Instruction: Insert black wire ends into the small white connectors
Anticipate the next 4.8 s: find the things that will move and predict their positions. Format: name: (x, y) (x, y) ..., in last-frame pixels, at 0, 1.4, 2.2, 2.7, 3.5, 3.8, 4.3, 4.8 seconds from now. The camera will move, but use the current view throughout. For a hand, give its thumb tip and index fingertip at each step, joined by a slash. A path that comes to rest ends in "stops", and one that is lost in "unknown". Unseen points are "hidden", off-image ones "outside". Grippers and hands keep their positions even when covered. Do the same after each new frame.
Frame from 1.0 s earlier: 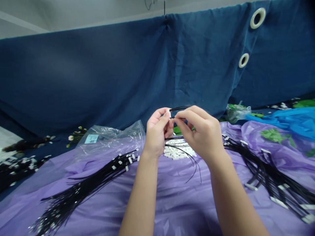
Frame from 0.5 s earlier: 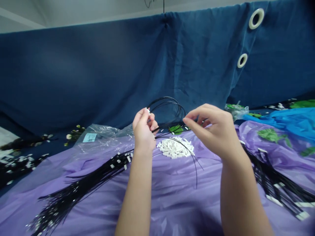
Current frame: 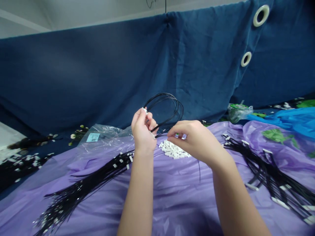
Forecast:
black wire harness with white connectors: (167, 115) (170, 115) (174, 117) (176, 117) (177, 120) (177, 121) (176, 125) (178, 125)
left hand: (146, 107)/(146, 110) (150, 107)/(149, 110) (156, 106)/(155, 105) (157, 107)/(156, 105) (160, 108)/(159, 109) (162, 109)/(161, 110) (170, 111)/(169, 113) (171, 110)/(170, 112)
right hand: (171, 137)/(168, 139) (211, 97)/(200, 105) (184, 121)/(184, 124) (184, 121)/(183, 124) (187, 117)/(184, 120) (187, 116)/(182, 117) (179, 120)/(176, 122) (178, 119)/(176, 121)

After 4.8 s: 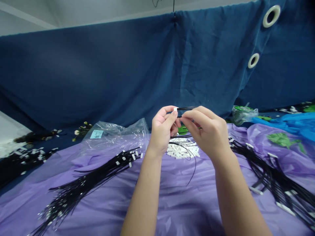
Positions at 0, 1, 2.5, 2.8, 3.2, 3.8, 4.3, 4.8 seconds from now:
black wire harness with white connectors: (184, 125) (158, 112) (184, 120) (183, 120) (183, 121) (182, 123) stops
left hand: (178, 109)/(177, 111) (147, 108)/(151, 104) (170, 107)/(170, 107) (169, 107)/(171, 108) (170, 107)/(171, 108) (173, 108)/(173, 110) (175, 109)/(174, 111) (176, 109)/(175, 110)
right hand: (185, 118)/(183, 120) (176, 147)/(169, 139) (191, 122)/(188, 124) (191, 121)/(187, 124) (191, 121)/(187, 124) (183, 120)/(181, 121) (186, 118)/(182, 124) (186, 118)/(182, 124)

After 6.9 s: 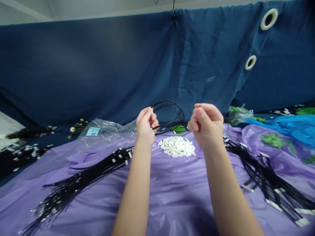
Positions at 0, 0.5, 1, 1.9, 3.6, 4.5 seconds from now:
black wire harness with white connectors: (171, 116) (176, 112) (176, 114) (176, 124) hidden hidden
black wire bundle with long white connector: hidden hidden hidden hidden (102, 150) (171, 138)
left hand: (153, 108)/(152, 110) (158, 105)/(156, 103) (160, 104)/(159, 104) (173, 110)/(170, 112) (116, 124)/(117, 122) (174, 116)/(172, 114)
right hand: (195, 109)/(195, 108) (185, 119)/(185, 122) (184, 119)/(183, 122) (176, 118)/(173, 124) unknown

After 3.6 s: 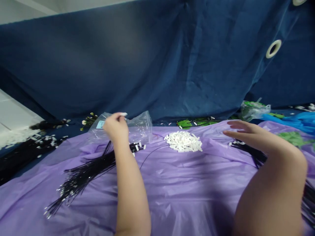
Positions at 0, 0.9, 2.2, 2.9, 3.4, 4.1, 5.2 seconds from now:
black wire bundle with long white connector: (110, 142) (179, 132) (175, 134) (182, 146) (183, 151) (181, 146) (175, 146)
small white connector: hidden hidden hidden (188, 115) (182, 113) (169, 106) (163, 106)
left hand: (123, 118)/(124, 115) (183, 109)/(180, 107) (173, 111)/(176, 108) (166, 121)/(171, 120) (179, 112)/(181, 119) (170, 104)/(171, 113) (165, 104)/(164, 113)

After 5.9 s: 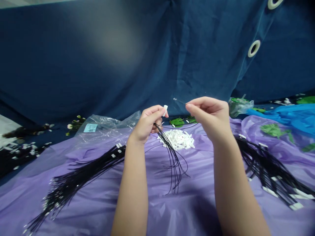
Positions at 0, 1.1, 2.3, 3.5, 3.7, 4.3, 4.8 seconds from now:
black wire bundle with long white connector: (171, 149) (170, 149) (167, 151) (173, 145) stops
small white connector: (165, 109) (164, 111) (164, 113) (159, 105) (158, 105) (167, 108) (166, 109)
left hand: (167, 108)/(165, 117) (166, 108)/(163, 119) (166, 110)/(163, 121) (161, 102)/(162, 111) (162, 101)/(161, 111) (170, 106)/(167, 116) (169, 107)/(166, 117)
right hand: (189, 106)/(189, 107) (184, 110)/(180, 114) (176, 112)/(173, 115) (177, 113)/(175, 112) (165, 125)/(167, 127) (168, 126)/(171, 130) (175, 122)/(174, 121)

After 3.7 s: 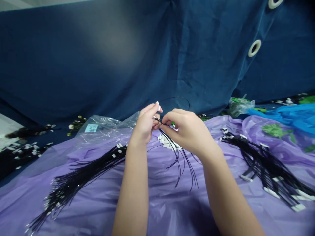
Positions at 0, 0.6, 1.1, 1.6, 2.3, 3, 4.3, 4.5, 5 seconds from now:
small white connector: (158, 106) (166, 108) (166, 109) (164, 109) (165, 108) (166, 109) (164, 111) (164, 109) (149, 100)
left hand: (161, 102)/(161, 111) (170, 106)/(167, 116) (169, 107)/(166, 117) (167, 107)/(163, 117) (168, 107)/(167, 115) (170, 108)/(169, 117) (168, 110)/(164, 120) (167, 108)/(164, 118) (151, 96)/(153, 107)
right hand: (165, 125)/(166, 127) (168, 126)/(170, 130) (174, 122)/(174, 121) (216, 89)/(204, 94) (182, 108)/(184, 113) (180, 109)/(181, 113) (177, 112)/(177, 115) (176, 111)/(175, 112) (174, 114)/(179, 121)

